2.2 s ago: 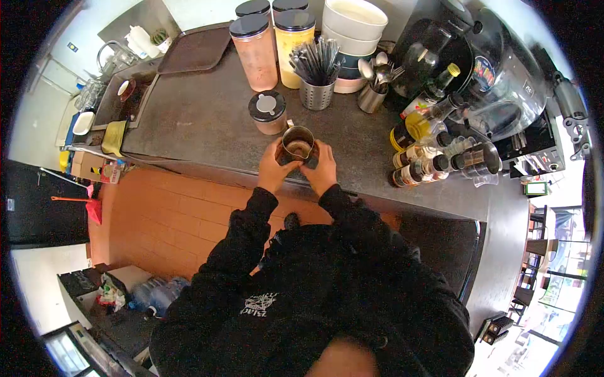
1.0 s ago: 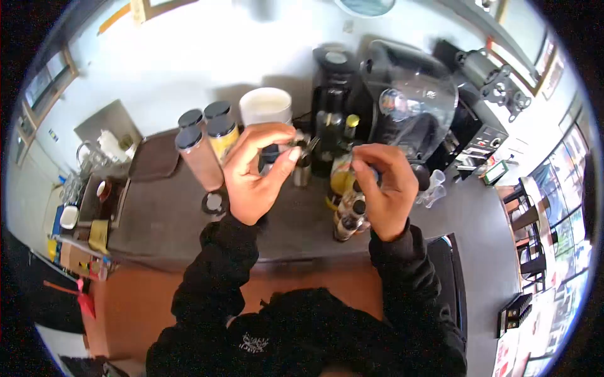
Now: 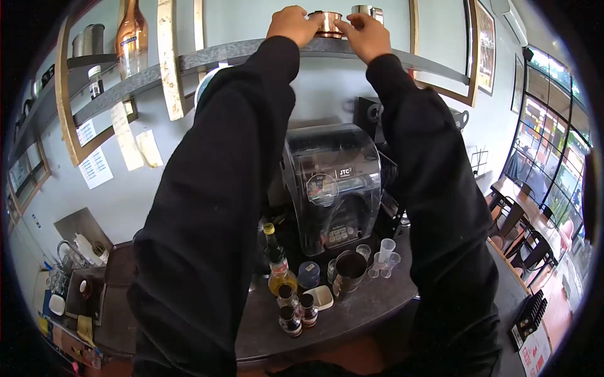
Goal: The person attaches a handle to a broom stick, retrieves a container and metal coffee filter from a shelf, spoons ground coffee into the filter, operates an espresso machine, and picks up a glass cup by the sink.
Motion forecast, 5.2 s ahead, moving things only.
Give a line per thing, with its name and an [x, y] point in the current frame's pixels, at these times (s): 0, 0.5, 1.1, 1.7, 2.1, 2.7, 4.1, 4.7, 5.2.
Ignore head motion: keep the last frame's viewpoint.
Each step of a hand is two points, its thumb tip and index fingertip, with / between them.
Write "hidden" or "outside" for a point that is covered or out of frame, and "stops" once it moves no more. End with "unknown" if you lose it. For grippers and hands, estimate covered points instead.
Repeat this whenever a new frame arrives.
copper metal coffee filter: [327, 25] [327, 24] [323, 24] [168, 212] [149, 296] [180, 331] [183, 336] stops
left hand: [318, 17]/[302, 11] [319, 15]/[304, 18] [289, 12]/[292, 13] [141, 214]/[151, 197] [139, 304]/[137, 291] [172, 342]/[169, 335] [163, 336]/[160, 326] [180, 291]/[182, 276] [285, 148]/[289, 126]
right hand: [335, 21]/[350, 19] [331, 32]/[335, 29] [337, 13]/[335, 22] [187, 208]/[205, 172] [164, 300]/[167, 267] [190, 341]/[189, 318] [195, 337]/[197, 313] [229, 292]/[231, 281] [372, 166]/[372, 154]

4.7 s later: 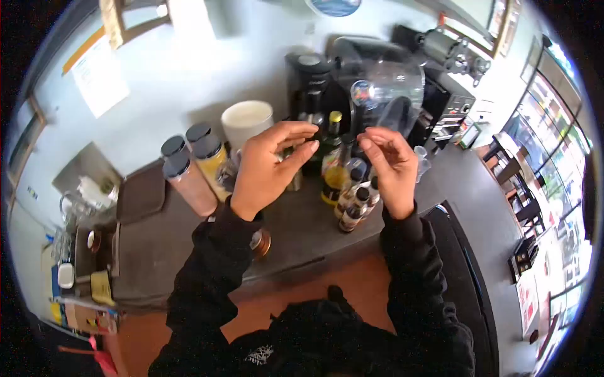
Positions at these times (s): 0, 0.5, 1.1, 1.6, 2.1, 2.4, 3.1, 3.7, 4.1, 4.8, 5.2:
large steel pitcher: outside outside outside outside outside outside [385, 102] [269, 291] [230, 304] [194, 278] [188, 263]
left hand: [313, 147]/[314, 131] [440, 36]/[435, 26] outside outside outside outside [396, 122]/[335, 81] [291, 306]/[236, 291] [249, 315]/[208, 302] [209, 287]/[182, 276] [199, 275]/[177, 259]
right hand: [366, 144]/[368, 133] [469, 66]/[467, 60] outside outside outside outside [414, 123]/[409, 117] [306, 289]/[292, 275] [255, 301]/[249, 294] [210, 280]/[210, 273] [201, 272]/[204, 262]

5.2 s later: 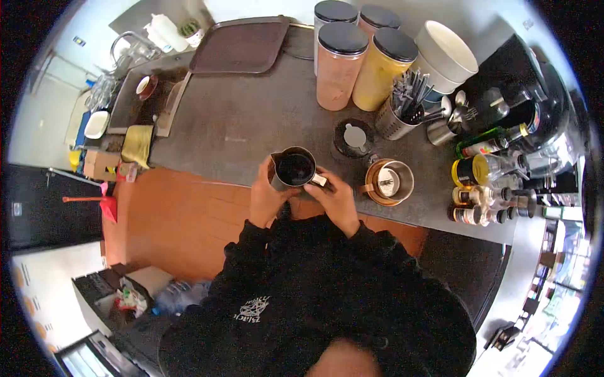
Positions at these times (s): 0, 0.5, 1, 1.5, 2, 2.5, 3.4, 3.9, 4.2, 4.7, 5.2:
large steel pitcher: [293, 168] [281, 154] [281, 149] [278, 140] stops
plastic jar of ground coffee: [351, 142] [351, 142] [351, 142] [351, 142] [351, 142] [345, 142] [329, 182] [315, 195] [310, 196] [310, 191] [311, 189]
round black jar lid: [355, 137] [355, 137] [355, 137] [355, 137] [355, 137] [350, 133] [330, 177] [315, 192] [335, 145] stops
left hand: [302, 189]/[278, 155] [284, 174]/[267, 138] [285, 169]/[271, 133] [280, 162]/[266, 126] [278, 160]/[259, 116] [329, 176]/[328, 146] [331, 201]/[321, 159] [316, 214]/[315, 171] [312, 217]/[313, 175] [309, 210]/[302, 170] [312, 210]/[307, 170]
right hand: [308, 188]/[313, 173] [290, 174]/[300, 165] [289, 169]/[302, 163] [287, 161]/[300, 151] [298, 161]/[311, 151] [335, 140]/[352, 113] [315, 190]/[334, 160] [303, 208]/[319, 170] [314, 157]/[345, 123] [315, 160]/[338, 131] [313, 148]/[338, 131]

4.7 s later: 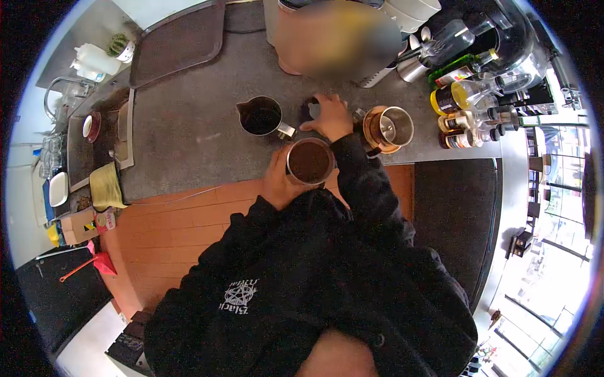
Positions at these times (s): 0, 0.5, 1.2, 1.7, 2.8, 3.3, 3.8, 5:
copper metal coffee filter: [390, 129] [390, 129] [390, 129] [389, 127] [256, 109] stops
plastic jar of ground coffee: [310, 162] [311, 160] [323, 149] stops
left hand: [318, 182]/[297, 143] [321, 181]/[301, 141] [353, 178]/[345, 140] [376, 158]/[371, 141] [236, 147]/[230, 131] [235, 143]/[230, 128] [272, 143]/[266, 130] [427, 32]/[425, 37]
right hand: [303, 129]/[316, 93] [302, 116]/[321, 92] [426, 139]/[435, 121] [392, 144]/[408, 114] [257, 130]/[273, 88] [255, 132]/[277, 90] [328, 120]/[344, 95] [436, 33]/[434, 31]

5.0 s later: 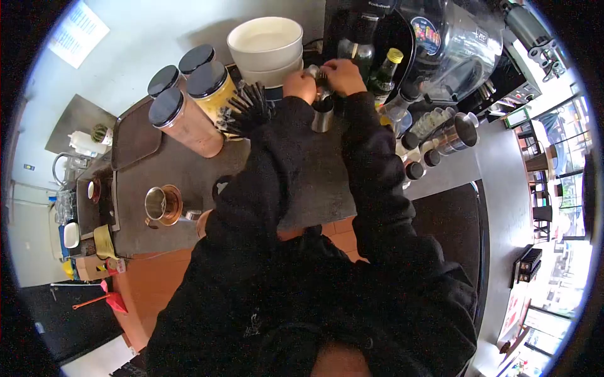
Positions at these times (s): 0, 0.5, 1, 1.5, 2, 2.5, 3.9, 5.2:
long metal spoon: hidden [320, 78] [317, 66] [249, 161] [166, 310] [167, 354] [118, 281] [116, 272]
left hand: [307, 73]/[313, 77] [309, 77]/[306, 68] [318, 84]/[311, 74] [253, 174]/[257, 158] [172, 315]/[171, 303] [167, 356]/[167, 350] [116, 282]/[120, 279] [116, 276]/[119, 272]
right hand: [323, 66]/[325, 64] [321, 65]/[323, 63] [328, 40]/[332, 40] [252, 141]/[251, 132] [156, 303]/[154, 299] unknown

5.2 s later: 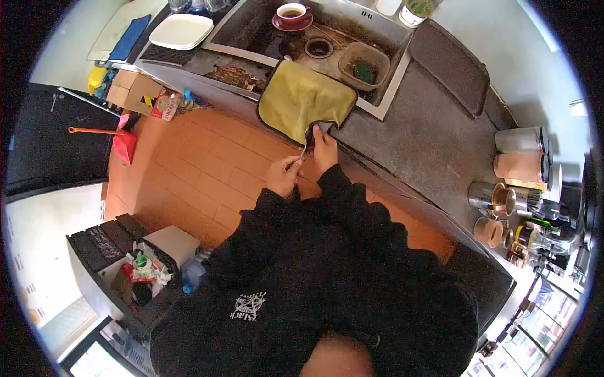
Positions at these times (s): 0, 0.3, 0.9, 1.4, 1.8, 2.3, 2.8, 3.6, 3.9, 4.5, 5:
long metal spoon: [302, 156] [296, 156] [306, 161] [373, 205] [407, 249] [446, 302] [471, 292] [509, 255] [508, 257] [500, 250] [498, 252]
left hand: [301, 162]/[303, 159] [293, 162]/[297, 160] [307, 159]/[312, 157] [374, 196]/[374, 198] [405, 241]/[404, 246] [430, 282]/[429, 278] [465, 256]/[463, 253] [498, 209]/[494, 202] [497, 204]/[493, 201] stops
right hand: [312, 131]/[311, 139] [311, 136]/[305, 136] [315, 179]/[321, 170] [356, 224]/[368, 216] [408, 262]/[409, 256] [445, 315]/[444, 305] [468, 307]/[468, 297] [512, 273]/[509, 263] [512, 268]/[506, 261] [503, 256]/[498, 252] [503, 261]/[498, 256]

